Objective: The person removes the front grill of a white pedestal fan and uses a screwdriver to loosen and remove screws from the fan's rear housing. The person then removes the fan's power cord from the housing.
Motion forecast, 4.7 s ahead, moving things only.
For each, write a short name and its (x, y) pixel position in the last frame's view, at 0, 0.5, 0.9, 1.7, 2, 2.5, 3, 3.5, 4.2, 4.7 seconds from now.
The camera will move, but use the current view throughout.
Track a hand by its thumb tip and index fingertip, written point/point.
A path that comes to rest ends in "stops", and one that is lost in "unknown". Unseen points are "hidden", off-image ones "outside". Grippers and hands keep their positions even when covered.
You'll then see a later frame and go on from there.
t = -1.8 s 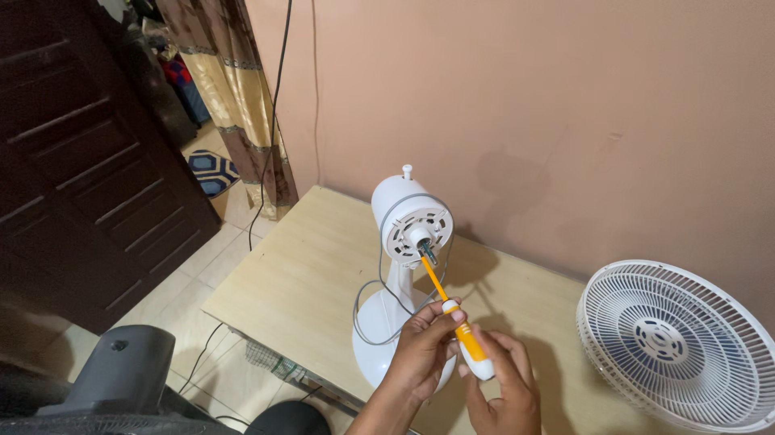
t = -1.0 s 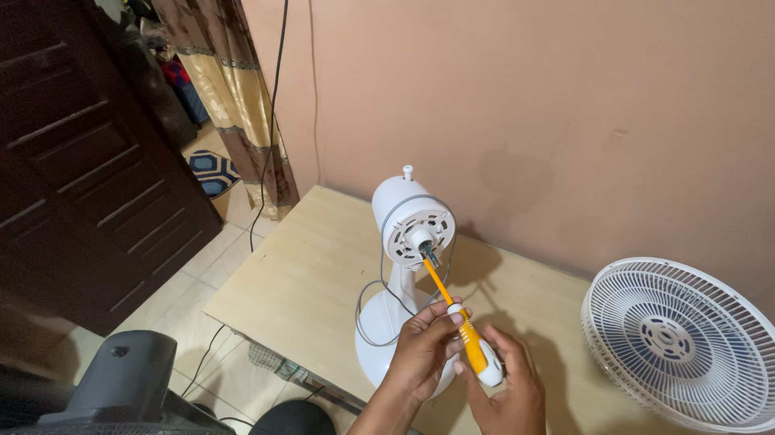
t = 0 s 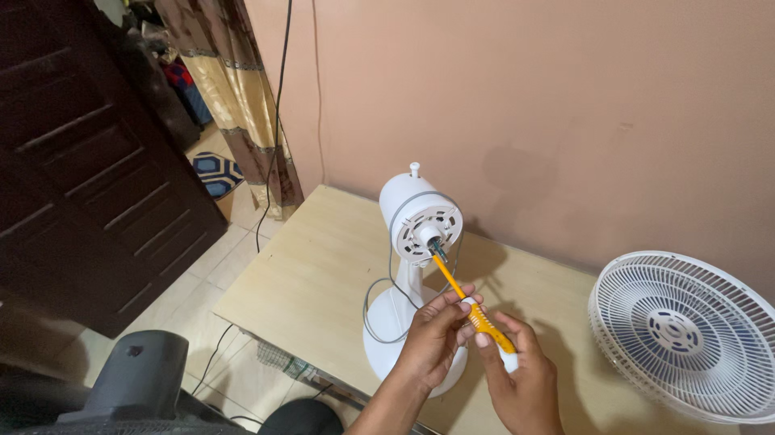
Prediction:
orange and white screwdriver: (469, 304) (467, 304) (469, 306) (472, 308) (469, 307) (469, 307) (471, 307) (488, 324) (604, 362) (673, 406)
small metal screw: hidden hidden hidden hidden hidden (429, 251) (431, 253) (437, 266) (496, 333) (510, 344)
left hand: (463, 305)/(470, 291) (469, 306)/(473, 290) (469, 305)/(474, 298) (438, 281)/(440, 268) (435, 270)/(429, 251) (435, 267)/(429, 250) (438, 268)/(430, 251) (433, 269)/(438, 269) (495, 334)/(494, 331) (522, 348)/(526, 337)
right hand: (482, 339)/(498, 315) (476, 347)/(499, 316) (480, 346)/(506, 318) (480, 347)/(493, 322) (484, 350)/(489, 321) (481, 338)/(492, 319) (486, 347)/(488, 326) (507, 364)/(511, 345) (620, 409)/(633, 387) outside/(704, 434)

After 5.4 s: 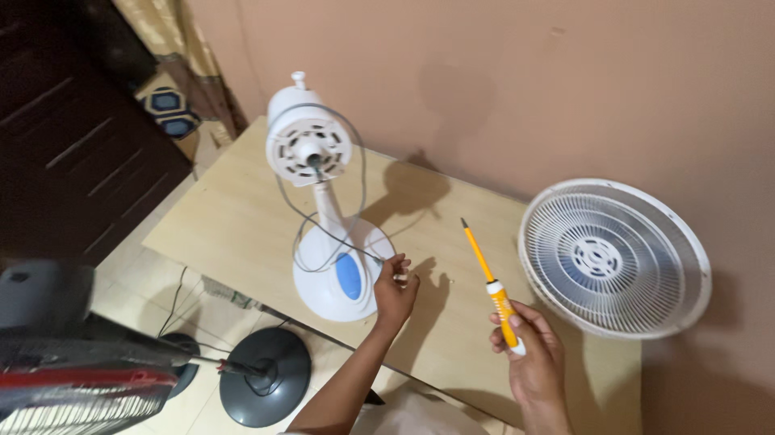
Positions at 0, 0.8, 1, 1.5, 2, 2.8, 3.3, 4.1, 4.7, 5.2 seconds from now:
orange and white screwdriver: (494, 288) (373, 214) (371, 213) (367, 208) (352, 202) (375, 192) (365, 190) (362, 190) (356, 190) (360, 198)
small metal screw: hidden hidden hidden (325, 149) (325, 149) (331, 149) (326, 141) (311, 142) (308, 140) (320, 148)
left hand: (415, 276)/(403, 256) (343, 186)/(342, 168) (345, 183)/(343, 164) (343, 177)/(342, 160) (337, 182)/(339, 164) (331, 182)/(338, 166) (361, 192)/(368, 182) (370, 200)/(388, 190) (364, 199)/(382, 196) (366, 208)/(378, 195)
right hand: (517, 320)/(510, 305) (389, 242)/(394, 229) (385, 241)/(392, 228) (379, 237)/(390, 224) (368, 219)/(355, 225) (380, 209)/(386, 213) (376, 225)/(375, 181) (368, 235)/(391, 186) (381, 242)/(380, 212) (385, 247)/(411, 219)

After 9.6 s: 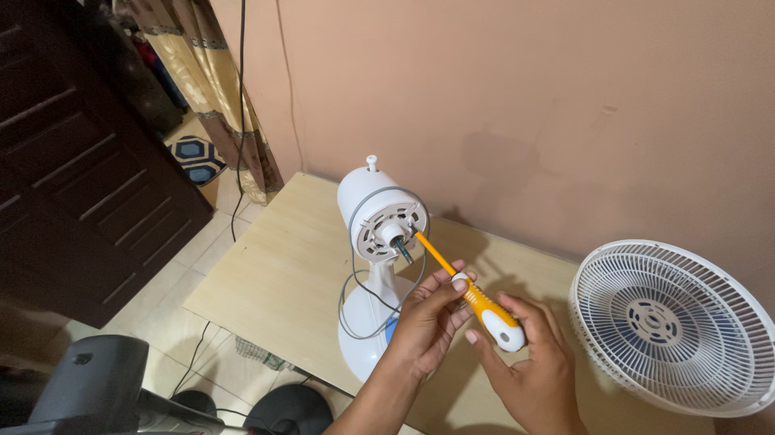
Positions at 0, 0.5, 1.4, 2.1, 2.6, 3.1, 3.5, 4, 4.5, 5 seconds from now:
left hand: (459, 285)/(461, 265) (457, 284)/(462, 267) (455, 271)/(411, 230) (456, 274)/(410, 230) (455, 272)/(411, 229) (446, 268)/(409, 230) (440, 265)/(407, 232) (440, 263)/(407, 229) (452, 268)/(410, 229) (455, 261)/(412, 228)
right hand: (476, 335)/(504, 297) (479, 331)/(498, 298) (477, 322)/(489, 294) (491, 329)/(481, 300) (479, 310)/(485, 293) (484, 319)/(480, 293) (487, 324)/(477, 299) (474, 315)/(492, 296) (493, 321)/(483, 292) (494, 322)/(486, 296)

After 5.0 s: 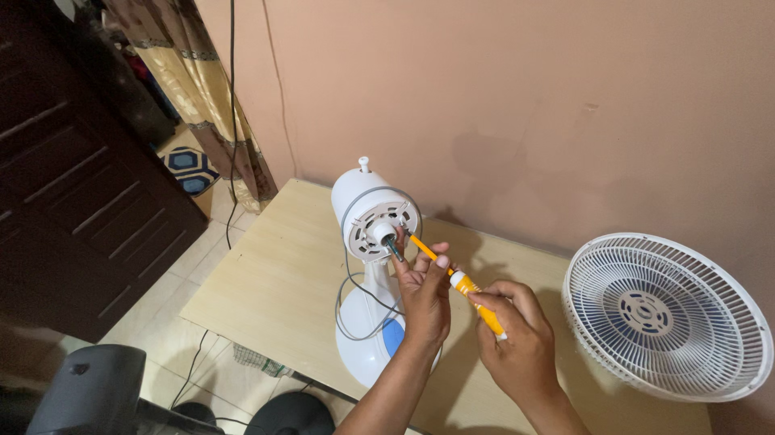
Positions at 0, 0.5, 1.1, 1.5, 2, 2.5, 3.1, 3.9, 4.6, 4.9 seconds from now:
orange and white screwdriver: (458, 279) (456, 275) (455, 275) (451, 275) (453, 279) (451, 276) (450, 275) (470, 278) (558, 291) (559, 321)
left hand: (444, 260)/(402, 229) (440, 257)/(400, 228) (440, 257)/(400, 230) (436, 258)/(401, 231) (433, 257)/(402, 233) (430, 255)/(398, 230) (434, 259)/(401, 228) (411, 256)/(398, 230) (442, 278)/(438, 264) (461, 266)/(454, 246)
right hand: (483, 318)/(474, 293) (476, 309)/(475, 288) (473, 309)/(477, 287) (468, 311)/(475, 287) (486, 318)/(466, 297) (466, 311)/(488, 274) (472, 314)/(465, 292) (492, 313)/(489, 296) (566, 323)/(580, 308) (569, 347)/(576, 335)

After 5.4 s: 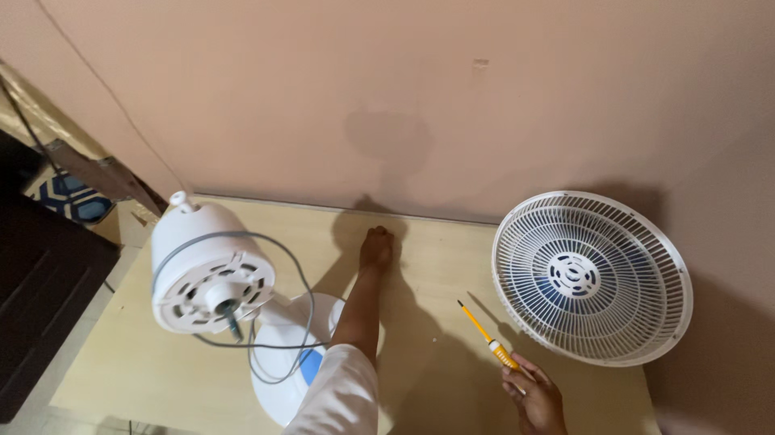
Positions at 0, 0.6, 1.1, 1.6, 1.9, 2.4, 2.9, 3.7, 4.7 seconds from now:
orange and white screwdriver: (494, 346) (489, 350) (503, 378) (510, 385) (505, 377) (414, 375) (277, 405) (250, 388) (240, 387)
small metal screw: hidden (411, 292) (438, 340) (439, 340) (439, 340) hidden hidden hidden hidden
left hand: (390, 237)/(392, 231) (410, 291)/(413, 288) (434, 345)/(437, 340) (429, 352)/(425, 333) (414, 363)/(404, 348) (339, 379)/(330, 358) (215, 371)/(212, 336) (216, 343)/(216, 316) (233, 361)/(244, 338)
right hand: (509, 370)/(512, 354) (507, 368)/(502, 352) (518, 400)/(519, 385) (527, 411)/(527, 393) (525, 402)/(518, 387) (456, 403)/(431, 393) outside/(314, 413) (287, 426)/(263, 414) outside

